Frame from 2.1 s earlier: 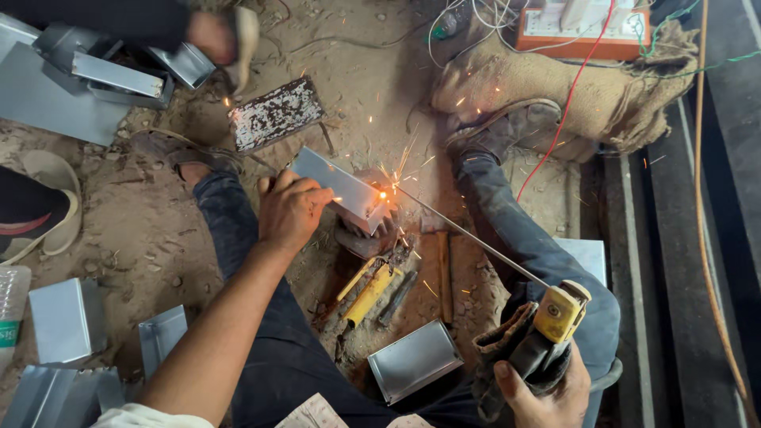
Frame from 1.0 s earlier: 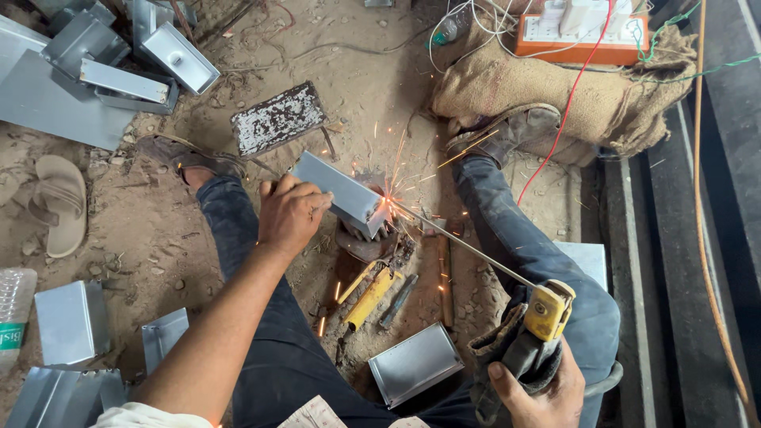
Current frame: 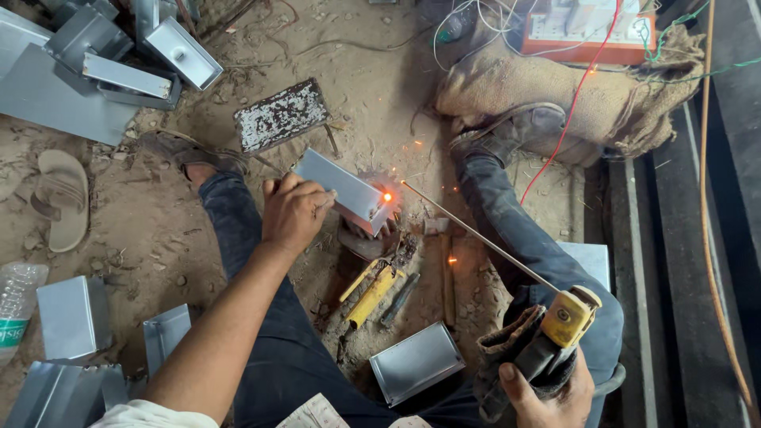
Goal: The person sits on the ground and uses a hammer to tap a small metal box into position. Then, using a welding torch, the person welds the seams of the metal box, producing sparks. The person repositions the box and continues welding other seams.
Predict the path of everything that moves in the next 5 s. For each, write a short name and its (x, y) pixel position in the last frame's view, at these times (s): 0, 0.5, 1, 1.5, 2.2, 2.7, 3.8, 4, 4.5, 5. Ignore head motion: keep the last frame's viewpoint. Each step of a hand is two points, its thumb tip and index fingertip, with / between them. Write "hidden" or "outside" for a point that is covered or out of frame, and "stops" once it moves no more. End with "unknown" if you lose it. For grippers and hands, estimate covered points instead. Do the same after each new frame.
small sheet-metal box: (346, 191) (352, 191) (362, 187) (350, 186) (349, 201) (361, 189) stops
yellow welding electrode holder with rod and rag: (559, 332) (559, 332) (582, 333) (585, 332) (588, 333) (555, 307) (526, 290) stops
left hand: (330, 203)/(331, 200) (332, 190)/(334, 190) (356, 150)/(361, 157) (349, 206)/(352, 206) (346, 212)/(343, 180) (351, 205)/(351, 163) stops
right hand: (505, 364)/(535, 319) (506, 365)/(536, 319) (521, 365)/(554, 327) (523, 362)/(554, 329) (524, 365)/(556, 326) (496, 342)/(530, 307) (475, 325)/(507, 292) (473, 324)/(503, 294) (475, 323)/(506, 289) (480, 326)/(512, 289)

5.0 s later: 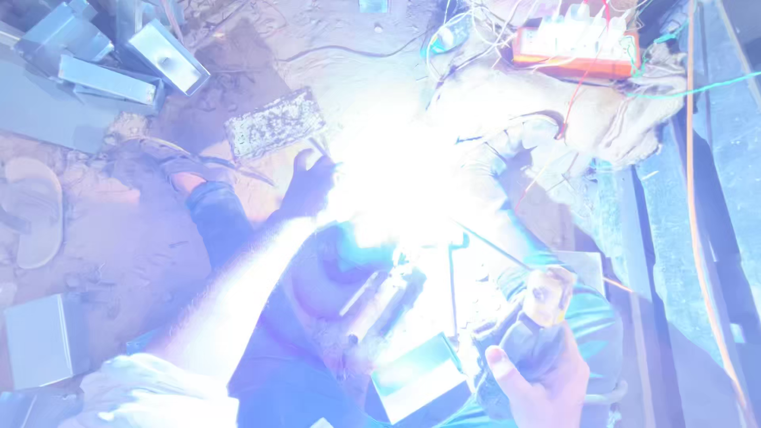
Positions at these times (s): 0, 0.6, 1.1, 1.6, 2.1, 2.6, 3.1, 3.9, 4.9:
yellow welding electrode holder with rod and rag: (542, 311) (540, 312) (540, 314) (543, 314) (537, 313) (560, 321) (542, 316) (538, 313) (539, 323)

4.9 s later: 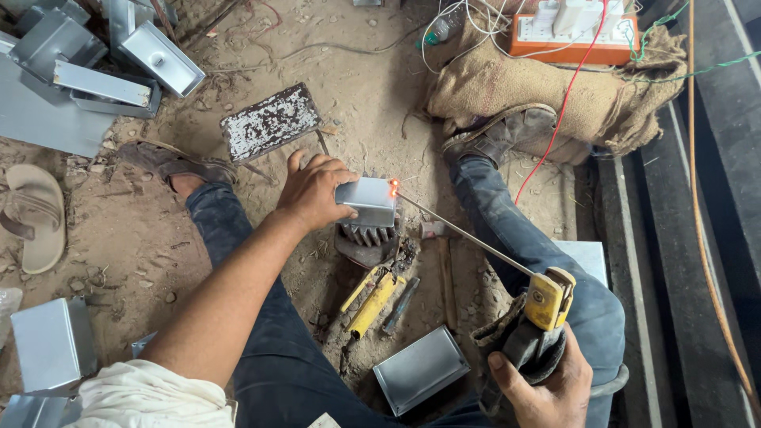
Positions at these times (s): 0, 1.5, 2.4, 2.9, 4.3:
small sheet-metal box: (361, 201) (364, 200) (365, 200) (365, 200) (367, 243)
yellow welding electrode holder with rod and rag: (542, 315) (550, 330) (548, 331) (574, 332) (601, 332)
left hand: (352, 217)/(354, 180) (355, 217)/(355, 178) (357, 212)/(358, 182) (353, 214)/(355, 178) (349, 279)/(316, 224)
right hand: (495, 355)/(523, 314) (504, 370)/(533, 322) (504, 369)/(531, 322) (518, 363)/(546, 319) (544, 365)/(572, 333)

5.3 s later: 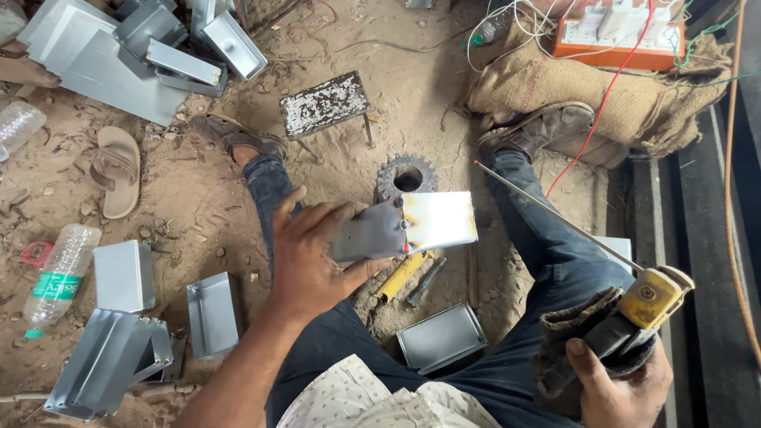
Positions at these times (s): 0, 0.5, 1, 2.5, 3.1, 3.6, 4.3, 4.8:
small sheet-metal box: (404, 227) (405, 231) (366, 237) (361, 178) (391, 173) (378, 204) (376, 211) (374, 212)
yellow welding electrode holder with rod and rag: (637, 314) (636, 313) (622, 318) (608, 296) (597, 288) (598, 291) (603, 297) (606, 300)
left hand: (387, 264)/(359, 211) (386, 272)/(354, 215) (347, 270)/(346, 239) (339, 195)/(346, 191) (377, 172)/(371, 189) (373, 225)/(370, 218) (368, 215)/(387, 193) (369, 216)/(386, 197)
right hand: (572, 337)/(601, 315) (570, 337)/(600, 317) (563, 345)/(594, 315) (549, 327)/(578, 300) (539, 315)/(569, 292) (543, 320)/(569, 296) (546, 326)/(573, 301) (545, 327)/(574, 309)

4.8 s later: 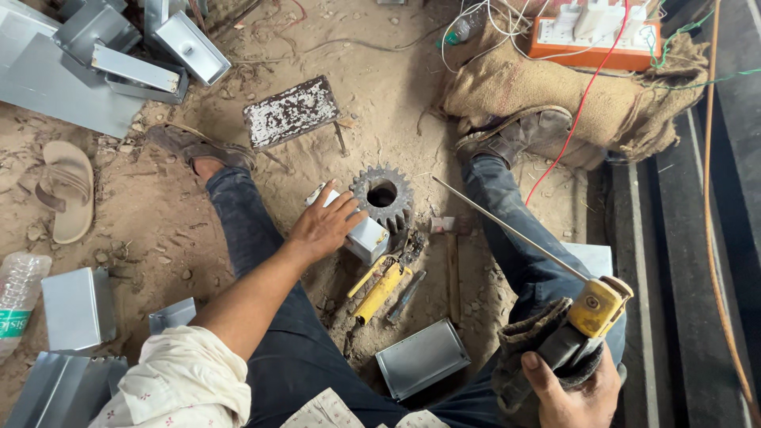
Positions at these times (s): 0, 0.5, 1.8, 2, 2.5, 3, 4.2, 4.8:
small sheet-metal box: (352, 226) (350, 234) (379, 185) stops
yellow welding electrode holder with rod and rag: (587, 322) (594, 324) (558, 321) (559, 320) (560, 315) (560, 315) (550, 308) (554, 311)
left hand: (346, 230)/(363, 210) (342, 253)/(350, 210) (365, 193)/(373, 157) (362, 189)/(372, 158) (360, 188)/(371, 160) (358, 190)/(370, 163) (360, 189)/(372, 160) (360, 188)/(375, 158)
right hand: (526, 352)/(555, 330) (531, 353)/(559, 329) (508, 353)/(537, 317) (507, 351)/(536, 315) (510, 348)/(538, 313) (508, 348)/(535, 315) (501, 339)/(526, 312) (504, 342)/(531, 313)

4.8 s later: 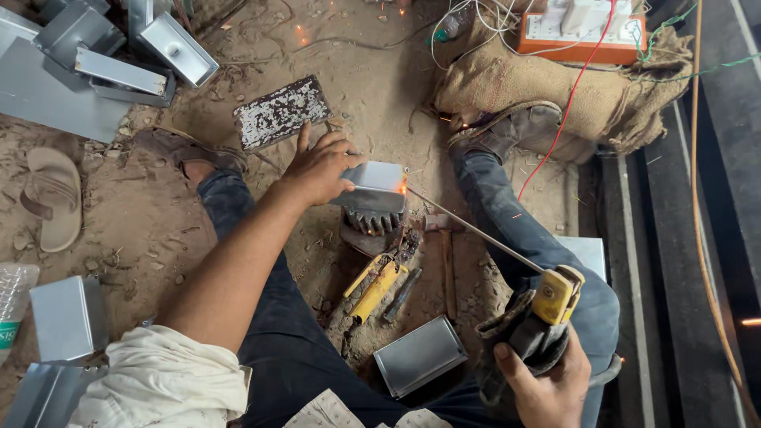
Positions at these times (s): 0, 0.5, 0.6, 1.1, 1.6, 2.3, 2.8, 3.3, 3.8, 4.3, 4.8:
yellow welding electrode holder with rod and rag: (549, 310) (547, 307) (547, 308) (549, 304) (544, 312) (546, 312) (554, 314) (549, 314) (573, 318) (574, 318) (612, 326)
right hand: (500, 344)/(526, 312) (498, 341)/(523, 313) (499, 341)/(524, 312) (504, 340)/(524, 310) (498, 345)/(525, 312) (502, 344)/(532, 311) (502, 349)/(531, 312) (500, 349)/(526, 313) (513, 343)/(542, 312) (514, 346)/(545, 316) (545, 356)/(573, 327)

